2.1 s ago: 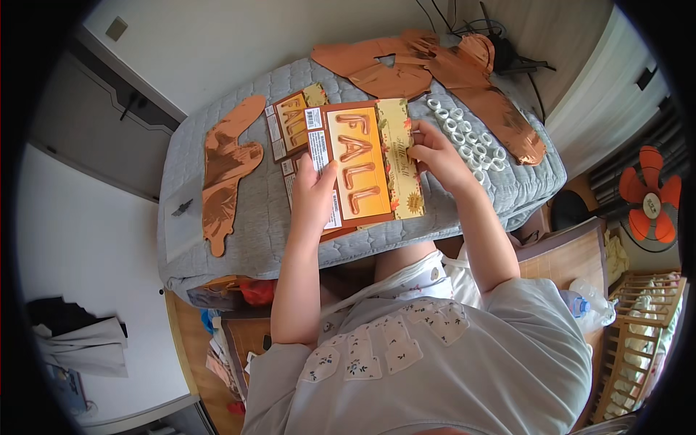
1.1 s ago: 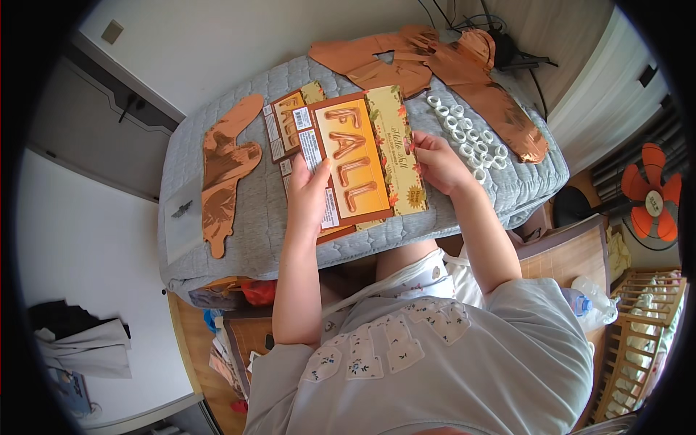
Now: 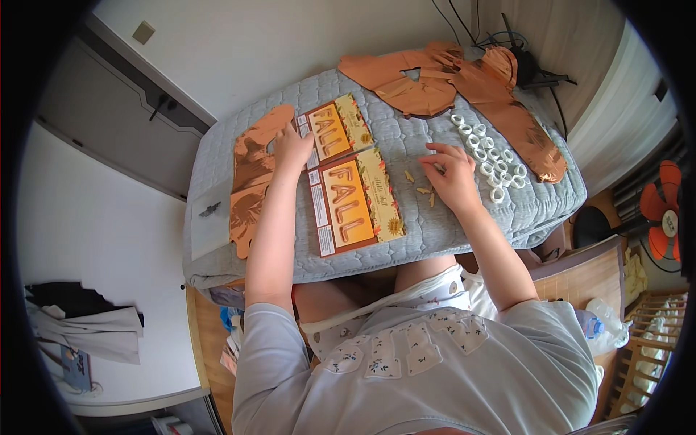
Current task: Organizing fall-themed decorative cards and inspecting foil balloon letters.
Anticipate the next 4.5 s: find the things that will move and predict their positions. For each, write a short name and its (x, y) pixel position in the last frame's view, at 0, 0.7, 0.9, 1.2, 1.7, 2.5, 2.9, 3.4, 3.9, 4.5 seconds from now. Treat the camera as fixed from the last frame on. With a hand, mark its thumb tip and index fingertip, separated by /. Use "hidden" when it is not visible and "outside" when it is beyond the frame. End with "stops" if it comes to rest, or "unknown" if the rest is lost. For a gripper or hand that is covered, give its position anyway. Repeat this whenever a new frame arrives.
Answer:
bunch of FALL printed cards: (334, 129) (317, 141) stops
bunch of FALL printed cards: (355, 201) (356, 198) (348, 194) (337, 181) (351, 189) (342, 190) (335, 184) (337, 182) (338, 181) (373, 173)
left hand: (307, 132)/(288, 124) (337, 196)/(312, 175) (324, 196)/(302, 178) (317, 195)/(298, 176) (335, 203)/(315, 182) (325, 204)/(301, 182) (319, 205)/(293, 184) (319, 202)/(296, 178) (317, 202)/(298, 181) (346, 191)/(335, 184)
right hand: (429, 166)/(425, 160) (395, 182)/(391, 169) (377, 182)/(373, 161) (397, 177)/(395, 152) (407, 183)/(402, 170) (394, 183)/(390, 166) (386, 179)/(377, 164) (394, 172)/(390, 158) (392, 175)/(388, 154) (416, 168)/(415, 152)

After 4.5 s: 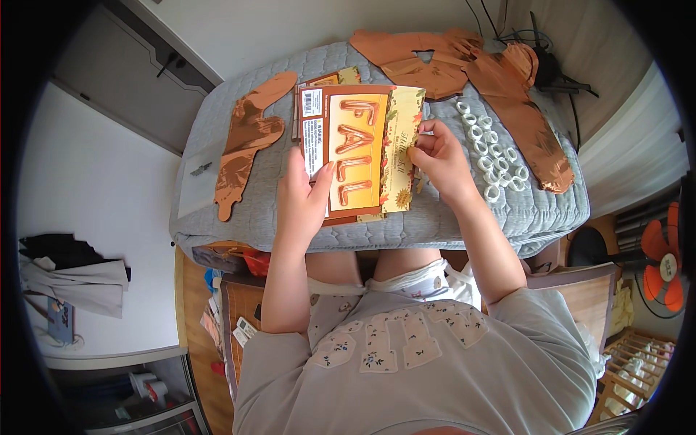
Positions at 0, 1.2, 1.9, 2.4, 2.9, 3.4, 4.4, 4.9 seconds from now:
bunch of FALL printed cards: (360, 150) (383, 148) (369, 148) (365, 141) (356, 139) (313, 95) (323, 98) (323, 98)
bunch of FALL printed cards: (357, 219) (357, 219) (357, 219) (357, 219) (357, 219) (357, 219) (337, 181) (330, 173)
left hand: (329, 165)/(319, 157) (353, 151)/(343, 144) (339, 150)/(344, 138) (337, 145)/(343, 133) (328, 147)/(330, 128) (295, 102)/(302, 101) (317, 162)/(301, 139) (312, 164)/(295, 140)
right hand: (409, 151)/(410, 134) (423, 146)/(424, 126) (422, 134)/(425, 106) (419, 125)/(420, 104) (413, 136)/(419, 109) (420, 156)/(417, 150) (375, 176)/(380, 154) (369, 174)/(371, 146)

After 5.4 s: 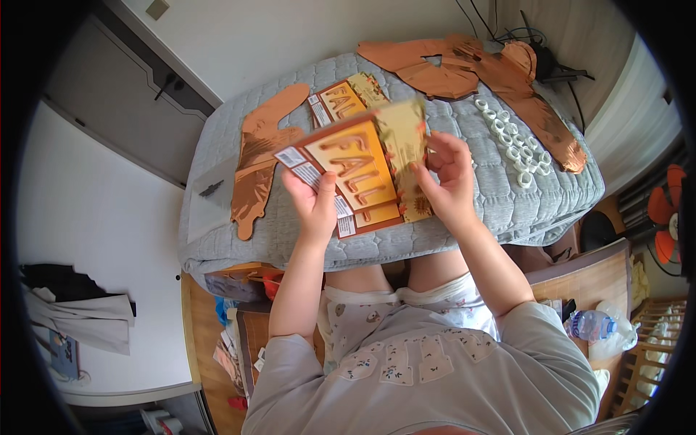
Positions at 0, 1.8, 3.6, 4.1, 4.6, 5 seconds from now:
bunch of FALL printed cards: (359, 161) (412, 161) (452, 181) (477, 193) (485, 219) (459, 247)
left hand: (328, 173)/(296, 153) (380, 168)/(366, 152) (401, 199)/(386, 188) (417, 211)/(425, 200) (437, 233)/(451, 234) (435, 274)/(434, 295)
right hand: (415, 167)/(428, 134) (462, 161)/(457, 148) (475, 167)/(486, 143) (463, 165)/(481, 146) (495, 166)/(503, 147) (533, 235)/(543, 204)

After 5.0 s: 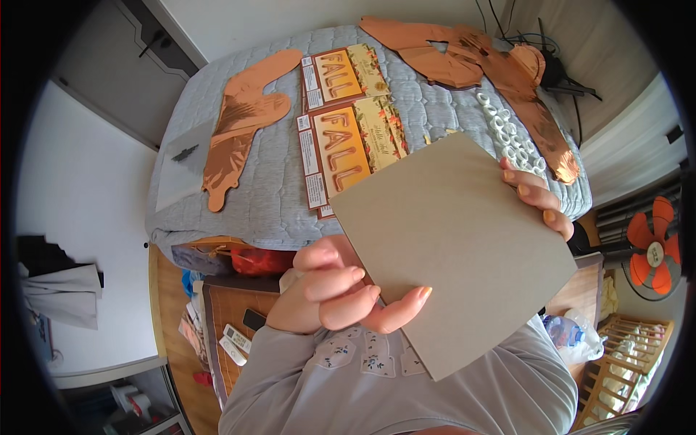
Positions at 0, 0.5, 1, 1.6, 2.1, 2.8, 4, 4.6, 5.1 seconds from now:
bunch of FALL printed cards: (448, 245) (400, 129) (392, 130) (392, 124) (388, 119) (378, 101) (333, 70) (328, 62) (328, 62)
bunch of FALL printed cards: (350, 145) (350, 145) (350, 145) (350, 145) (350, 145) (350, 145) (350, 145) (343, 146) (338, 120)
left hand: (425, 275)/(421, 297) (367, 103)/(365, 93) (366, 111)/(369, 106) (367, 110)/(371, 107) (364, 107)/(369, 106) (345, 91)/(352, 90) (308, 90)/(284, 88) (326, 136)/(305, 117) (313, 119)/(296, 107)
right hand: (528, 244)/(542, 213) (447, 148)/(456, 114) (439, 137)/(442, 113) (446, 124)/(446, 108) (447, 117)/(443, 100) (448, 128)/(447, 116) (393, 159)/(402, 134) (398, 156)/(407, 129) (414, 147)/(429, 123)

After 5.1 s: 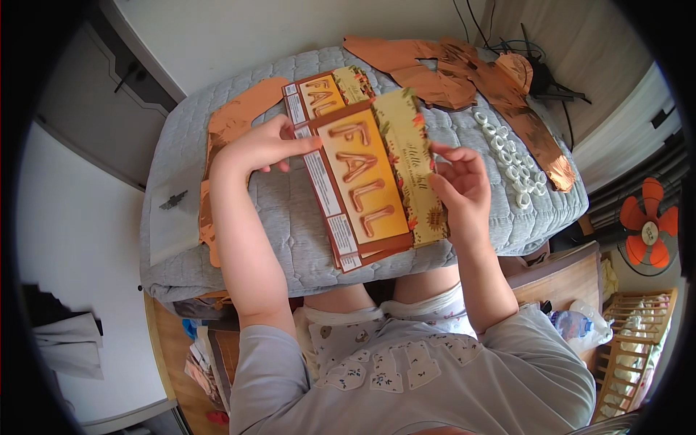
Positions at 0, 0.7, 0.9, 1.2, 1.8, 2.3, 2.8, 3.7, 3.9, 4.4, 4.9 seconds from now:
bunch of FALL printed cards: (372, 174) (400, 148) (400, 155) (396, 156) (427, 138) (431, 142) (430, 141) (425, 151) stops
left hand: (317, 156)/(295, 142) (347, 188)/(350, 143) (344, 200)/(353, 153) (355, 193)/(360, 152) (387, 140)/(382, 131) (383, 143)/(378, 135) (389, 149)/(385, 141) (383, 138)/(382, 130) (382, 137)/(382, 134) (382, 139)/(383, 138) (382, 134)/(381, 131)
right hand: (429, 181)/(442, 154) (443, 170)/(443, 142) (435, 172)/(433, 151) (427, 171)/(432, 156) (459, 158)/(449, 141) (455, 167)/(446, 157) (455, 166)/(448, 156) (468, 164)/(456, 158) (465, 162)/(455, 158) (456, 170)/(454, 165) (456, 174)/(454, 170)

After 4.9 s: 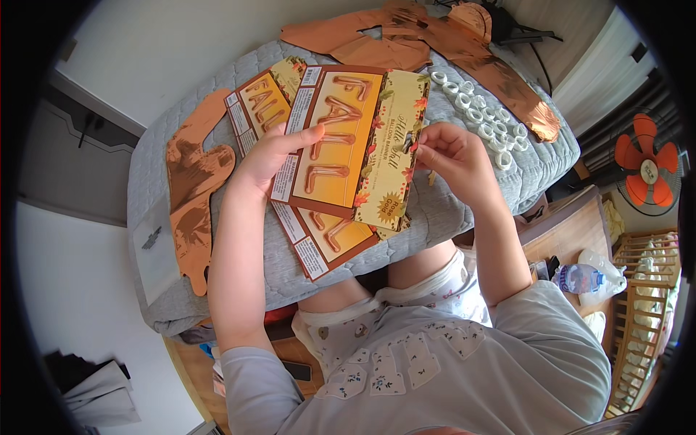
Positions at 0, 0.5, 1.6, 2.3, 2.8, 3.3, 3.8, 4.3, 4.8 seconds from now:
bunch of FALL printed cards: (350, 142) (319, 110) (273, 108) (264, 113) (253, 91) stops
bunch of FALL printed cards: (336, 232) (336, 232) (336, 232) (336, 232) (324, 210) (309, 159) (336, 171) (326, 171) (329, 169)
left hand: (322, 125)/(327, 119) (273, 106)/(288, 99) (246, 108)/(238, 114) (275, 108)/(256, 104) (356, 130)/(348, 125) (187, 131)/(166, 112) (253, 163)/(287, 152) (239, 166)/(289, 134) (268, 153)/(285, 130)
right hand: (417, 148)/(414, 144) (417, 154)/(416, 151) (435, 145)/(431, 134) (374, 170)/(377, 147) (363, 160)/(362, 137) (400, 154)/(423, 117) (395, 166)/(397, 144) (386, 168)/(391, 144) (404, 177)/(402, 156)

